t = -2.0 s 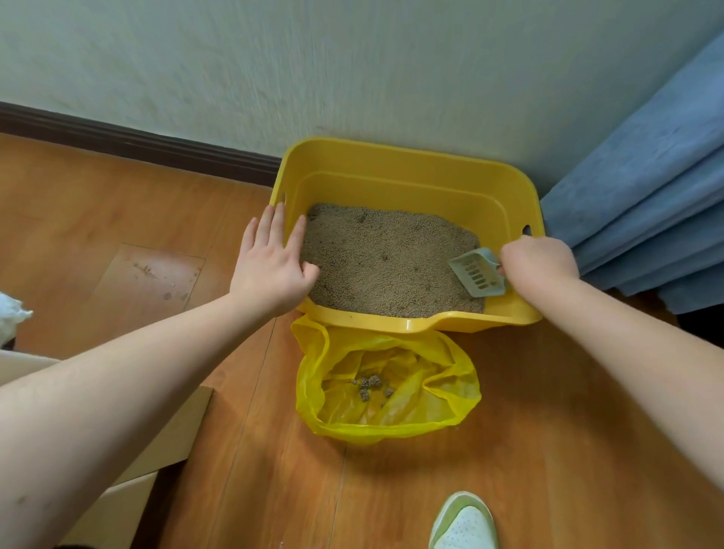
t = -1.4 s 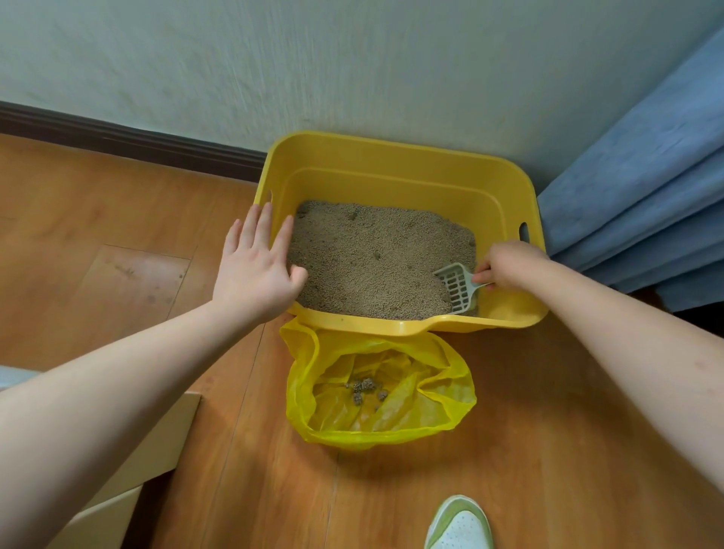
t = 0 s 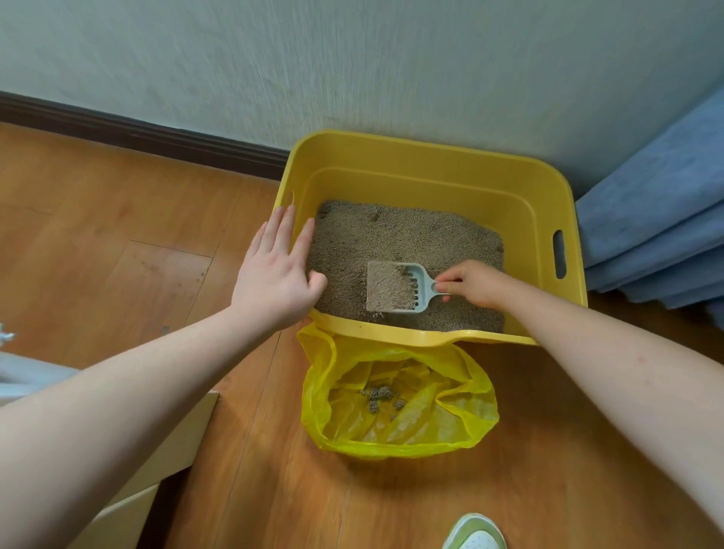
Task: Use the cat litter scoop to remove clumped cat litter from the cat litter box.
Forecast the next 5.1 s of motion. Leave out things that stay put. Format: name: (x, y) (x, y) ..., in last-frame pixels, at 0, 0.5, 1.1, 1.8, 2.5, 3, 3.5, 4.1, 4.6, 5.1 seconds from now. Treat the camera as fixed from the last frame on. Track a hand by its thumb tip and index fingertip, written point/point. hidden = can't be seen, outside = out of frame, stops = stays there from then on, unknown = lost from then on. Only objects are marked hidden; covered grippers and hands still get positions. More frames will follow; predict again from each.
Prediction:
pale green slotted litter scoop: (407, 288) (416, 249) (406, 250) (361, 223) (347, 219) (352, 224) (352, 220) (347, 220) (361, 230) (397, 257)
right hand: (433, 286)/(428, 287) (448, 264)/(441, 268) (431, 259)/(434, 262) (381, 219)/(382, 220) (365, 210)/(369, 215) (375, 220)/(373, 220) (376, 220)/(373, 217) (373, 221)/(368, 218) (389, 236)/(381, 231) (434, 261)/(420, 255)

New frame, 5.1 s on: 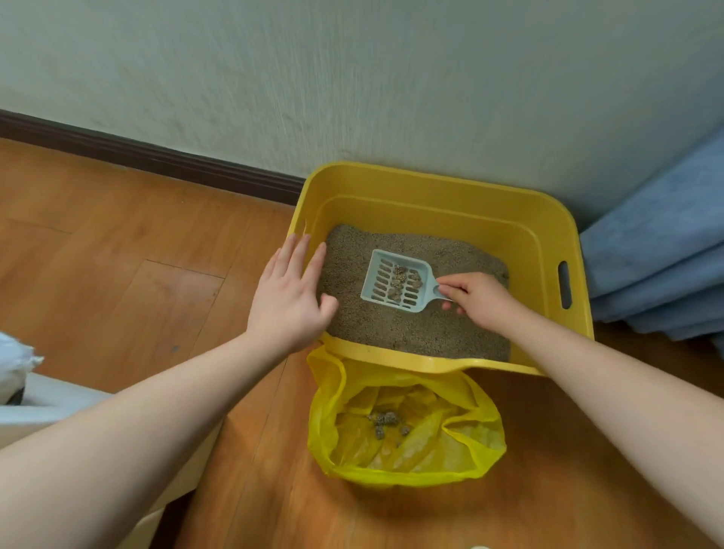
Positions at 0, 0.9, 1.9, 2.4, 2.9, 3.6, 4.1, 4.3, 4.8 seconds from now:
pale green slotted litter scoop: (405, 283) (420, 424) (492, 303) (482, 289) (490, 282) (461, 273) (436, 297) (422, 339) (428, 332)
left hand: (329, 290)/(321, 242) (330, 297)/(320, 247) (333, 297)/(332, 249) (348, 297)/(348, 253) (344, 300)/(346, 255) (340, 294)/(340, 247) (333, 292)/(329, 243) (334, 291)/(329, 242) (331, 291)/(324, 239)
right hand: (441, 288)/(428, 282) (481, 426)/(470, 422) (507, 319)/(492, 319) (490, 303)/(478, 298) (493, 309)/(494, 306) (489, 293)/(483, 290) (475, 299)/(462, 306) (476, 331)/(462, 338) (482, 336)/(477, 330)

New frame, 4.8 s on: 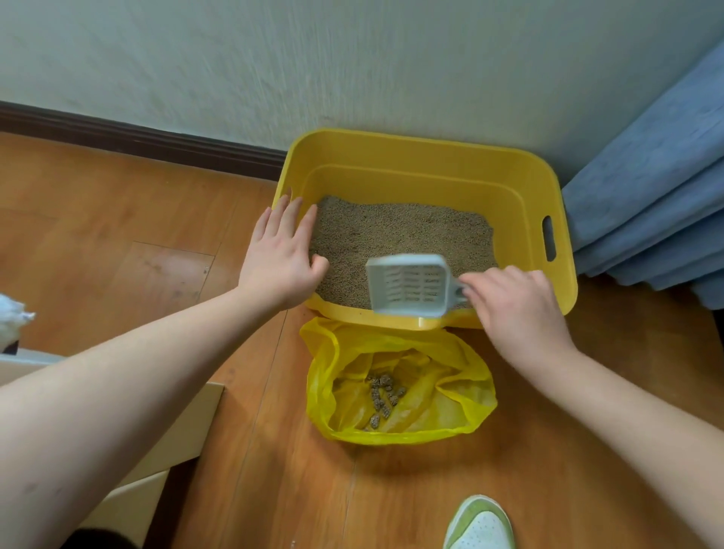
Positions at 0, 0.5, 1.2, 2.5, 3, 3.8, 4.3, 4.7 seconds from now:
pale green slotted litter scoop: (416, 286) (457, 268) (357, 235) (412, 256) (434, 282) (418, 317) (389, 270) (361, 262)
right hand: (468, 285)/(464, 282) (474, 260)/(487, 274) (368, 235)/(367, 244) (444, 253)/(437, 251) (481, 289)/(470, 290) (471, 326)/(465, 316) (419, 259)/(414, 258) (382, 256)/(380, 255)

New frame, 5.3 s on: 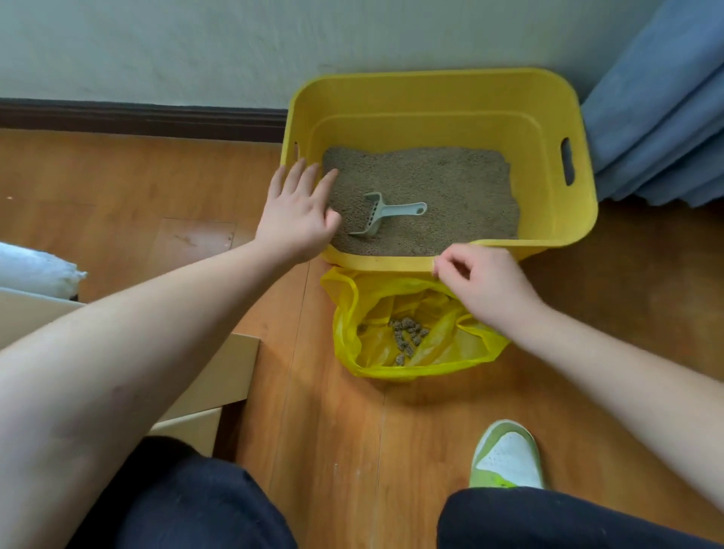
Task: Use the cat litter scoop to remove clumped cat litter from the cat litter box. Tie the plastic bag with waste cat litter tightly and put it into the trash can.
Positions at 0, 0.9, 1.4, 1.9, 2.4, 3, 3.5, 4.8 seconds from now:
yellow plastic waste bag: (413, 326) (421, 327) (412, 328) (408, 320) (417, 279) hidden hidden hidden
left hand: (330, 209)/(328, 171) (322, 333)/(320, 318) (330, 335)/(338, 306) (304, 351)/(311, 343) (191, 362)/(140, 318) unknown
right hand: (437, 260)/(436, 276) (500, 335)/(500, 347) (461, 308)/(455, 323) (464, 335)/(455, 353) outside unknown

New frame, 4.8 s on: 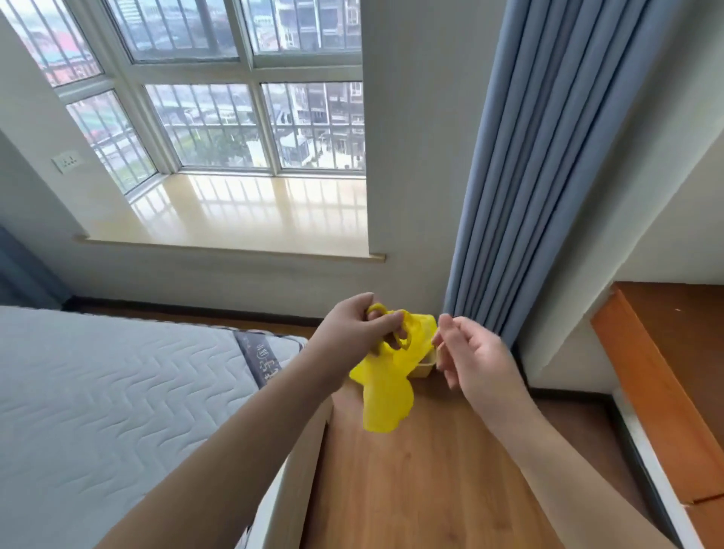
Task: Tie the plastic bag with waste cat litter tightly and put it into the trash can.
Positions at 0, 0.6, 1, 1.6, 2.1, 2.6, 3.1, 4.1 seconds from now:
yellow plastic waste bag: (390, 371) (417, 491) outside hidden hidden hidden hidden hidden
left hand: (404, 313)/(381, 322) (411, 364)/(393, 391) (573, 474)/(558, 507) outside unknown
right hand: (445, 313)/(434, 346) (470, 454)/(474, 485) outside unknown

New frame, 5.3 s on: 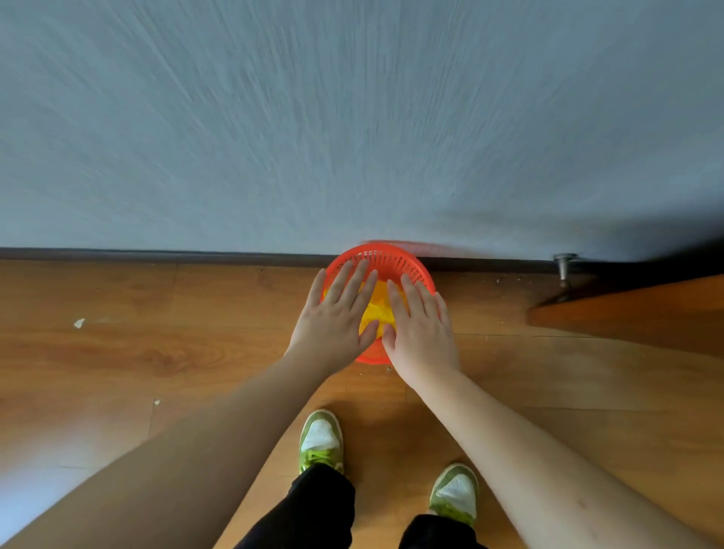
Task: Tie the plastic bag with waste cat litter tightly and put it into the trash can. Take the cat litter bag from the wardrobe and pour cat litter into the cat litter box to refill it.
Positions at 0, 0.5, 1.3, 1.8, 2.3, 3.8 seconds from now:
left hand: (381, 316)/(371, 272) (574, 368)/(456, 178) unknown
right hand: (386, 324)/(393, 284) (590, 363)/(608, 255) unknown

